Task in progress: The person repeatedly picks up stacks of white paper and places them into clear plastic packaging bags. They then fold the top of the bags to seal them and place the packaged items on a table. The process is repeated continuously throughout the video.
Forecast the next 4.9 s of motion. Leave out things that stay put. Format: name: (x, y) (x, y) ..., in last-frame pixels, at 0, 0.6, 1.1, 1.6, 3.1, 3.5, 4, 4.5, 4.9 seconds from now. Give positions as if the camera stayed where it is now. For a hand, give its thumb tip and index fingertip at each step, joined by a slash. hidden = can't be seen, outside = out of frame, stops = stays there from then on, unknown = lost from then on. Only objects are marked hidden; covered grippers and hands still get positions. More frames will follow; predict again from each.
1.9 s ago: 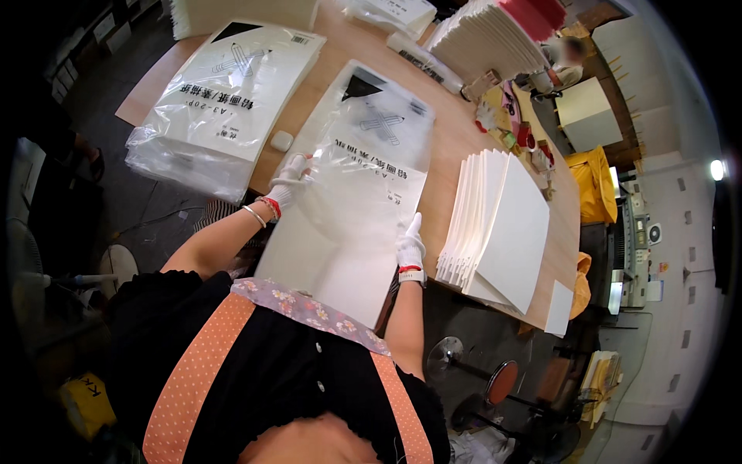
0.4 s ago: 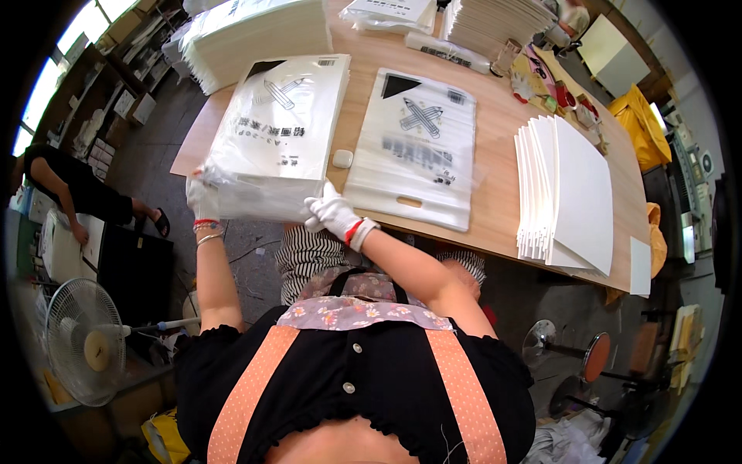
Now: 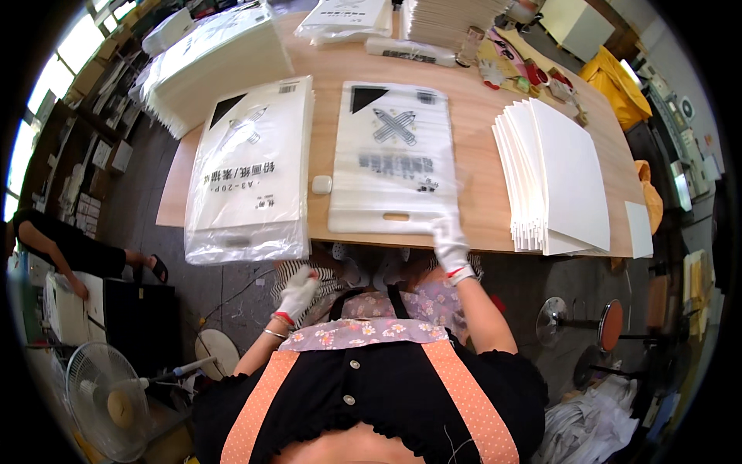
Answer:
clear printed plastic bag: (394, 157) (394, 163) (400, 165) (399, 170) (406, 172) (406, 172) (398, 171) (416, 151) (397, 172)
stack of white paper: hidden hidden hidden (570, 175) (531, 219) (515, 218) (468, 216) (421, 231) (397, 235)
left hand: (312, 277)/(314, 276) (407, 144)/(406, 139) (388, 175)/(379, 173) (350, 152)/(347, 155) (490, 236)/(493, 236) (461, 299)/(475, 263) (429, 129)/(433, 118) (427, 228)/(436, 221) (346, 218)/(345, 208)
right hand: (438, 223)/(441, 213) (468, 219)/(474, 212) (460, 213)/(463, 209) (437, 209)/(451, 195) (537, 273)/(531, 267) (496, 256)/(496, 241) (488, 283)/(488, 274) (466, 212)/(478, 203) (453, 237)/(469, 213)

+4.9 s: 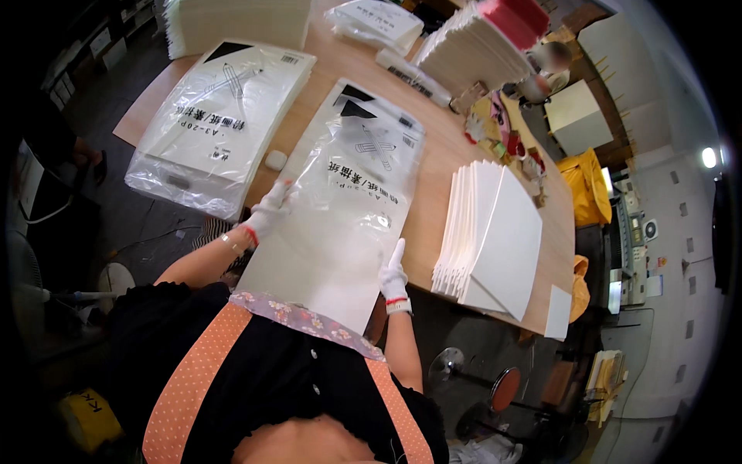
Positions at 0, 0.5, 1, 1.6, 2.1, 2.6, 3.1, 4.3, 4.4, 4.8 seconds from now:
clear printed plastic bag: (351, 180) (336, 210) (313, 171) (221, 117) stops
clear printed plastic bag: hidden (368, 174) (368, 174) (368, 174) (380, 169) (385, 168) (385, 181) (356, 171) stops
stack of white paper: (328, 238) (336, 204) (314, 165) hidden hidden hidden hidden hidden hidden hidden
stack of white paper: hidden hidden hidden (514, 248) (514, 248) (514, 248) (514, 248) (436, 272) (436, 273) (454, 252)
left hand: (288, 202)/(291, 193) (256, 256)/(261, 249) (245, 209)/(246, 212) (201, 217)/(202, 214) (329, 216)/(327, 209) (339, 131)/(344, 134) (361, 151)/(375, 136) (379, 288)/(392, 262) (373, 299)/(392, 268) (361, 172)/(358, 135)
right hand: (379, 259)/(402, 243) (365, 301)/(376, 285) (344, 238)/(339, 227) (272, 242)/(267, 239) (324, 276)/(319, 272) (362, 212)/(373, 204) (341, 196)/(347, 188) (445, 319)/(440, 309) (437, 312)/(428, 297) (409, 292)/(423, 283)

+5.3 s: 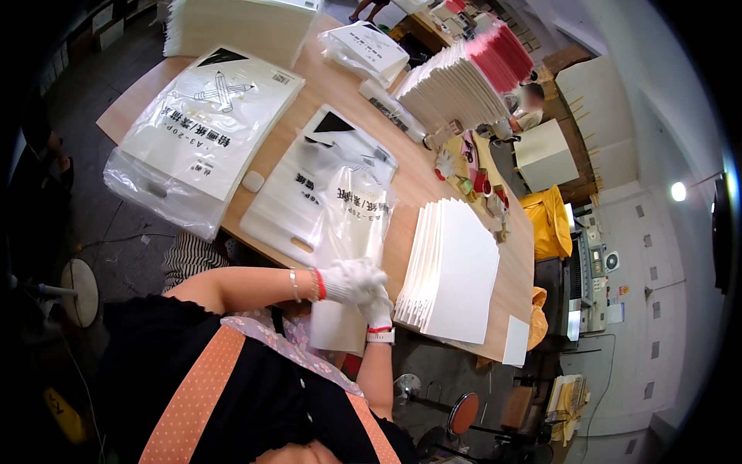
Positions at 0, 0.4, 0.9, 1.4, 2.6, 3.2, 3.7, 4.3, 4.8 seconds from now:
clear printed plastic bag: (351, 209) (338, 204) (294, 273) (316, 238) (205, 132) stops
clear printed plastic bag: hidden hidden (356, 171) (356, 171) (321, 193) (324, 194) (329, 186) (340, 199) (334, 205)
stack of white paper: (348, 261) (312, 261) (293, 274) (316, 237) hidden hidden hidden hidden hidden
left hand: (366, 289)/(376, 279) (284, 215)/(292, 203) (227, 297)/(235, 292) (270, 262)/(270, 262) (301, 243)/(303, 238) (306, 243)/(300, 239) (327, 207)/(320, 214) (371, 197)/(376, 183) (322, 244)/(339, 237)
right hand: (355, 290)/(370, 276) (366, 261)/(380, 250) (323, 339)/(333, 321) (337, 302)/(332, 295) (301, 308)/(295, 306) (295, 297)/(288, 294) (337, 230)/(336, 224) (327, 232)/(335, 219) (424, 326)/(448, 310)

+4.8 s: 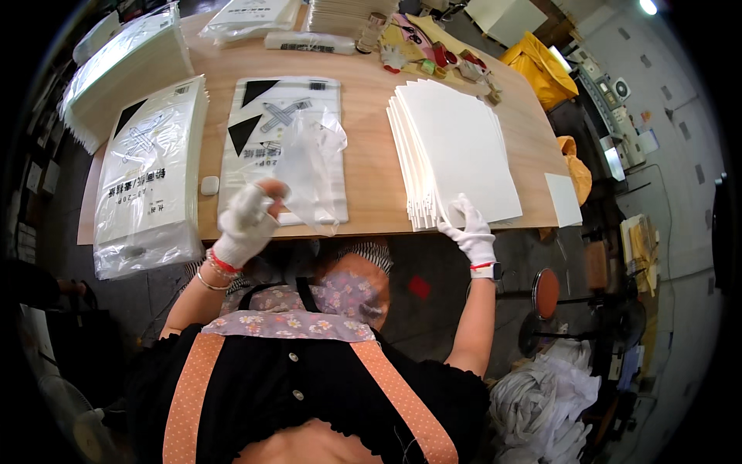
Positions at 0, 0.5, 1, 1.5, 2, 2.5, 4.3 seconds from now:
clear printed plastic bag: (290, 157) (290, 157) (290, 157) (285, 152) (307, 149) (297, 194) (150, 189)
stack of white paper: (466, 157) (416, 185) (404, 203) (345, 204) (308, 216) (292, 233) hidden
left hand: (274, 201)/(280, 185) (376, 228)/(383, 217) (344, 233)/(346, 193) (324, 150)/(328, 133) (304, 221)/(313, 208) (238, 246)/(237, 247) (188, 288)/(183, 283)
right hand: (445, 225)/(461, 196) (420, 255)/(410, 256) (384, 239)/(387, 225) (382, 261)/(386, 251) (361, 199)/(371, 189) (354, 248)/(363, 226) (350, 248)/(353, 241)

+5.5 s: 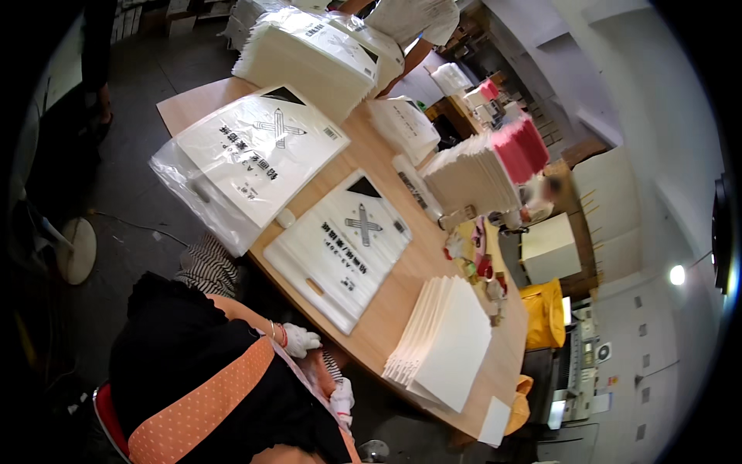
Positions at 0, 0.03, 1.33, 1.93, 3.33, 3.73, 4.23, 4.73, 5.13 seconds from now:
left hand: (305, 353)/(320, 347) (309, 356)/(326, 348) (285, 360)/(290, 352) (218, 254)/(216, 238) (182, 271)/(186, 269) (259, 301)/(262, 298) (310, 290)/(310, 281) (327, 277)/(321, 273) (338, 263)/(332, 265)
right hand: (337, 383)/(340, 379) (335, 382)/(338, 379) (311, 395)/(314, 393) (265, 318)/(265, 310) (233, 310)/(230, 301) (282, 348)/(280, 340) (291, 345)/(282, 345) (283, 330)/(282, 323) (336, 280)/(335, 278)

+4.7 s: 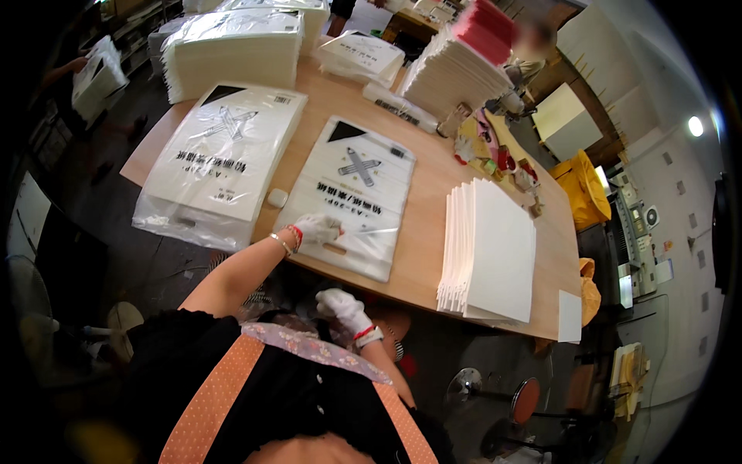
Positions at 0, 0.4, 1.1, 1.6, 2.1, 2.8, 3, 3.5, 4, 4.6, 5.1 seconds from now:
clear printed plastic bag: (350, 195) (352, 195) (356, 204) (359, 205) (359, 205) (344, 201) (367, 199) (357, 204) (325, 272) (333, 258) (327, 237)
stack of white paper: (502, 251) (502, 251) (502, 251) (509, 255) (451, 293) (408, 259) (379, 253) (339, 270) (326, 275) (333, 261) (324, 234)
left hand: (342, 235)/(336, 233) (346, 216)/(343, 221) (359, 190)/(363, 175) (362, 248)/(372, 239) (403, 294)/(410, 286) (375, 190)/(372, 172) (395, 271)/(406, 256) (323, 226)/(329, 218) (265, 311)/(266, 314) (258, 286)/(261, 291) (268, 274)/(275, 277)
right hand: (323, 304)/(320, 297) (353, 234)/(353, 231) (355, 248)/(359, 236) (481, 290)/(495, 278) (468, 327)/(462, 320) (402, 324)/(408, 315) (386, 304)/(393, 301) (399, 258)/(409, 249) (355, 357)/(366, 337) (556, 326)/(554, 331) (332, 314)/(336, 308)

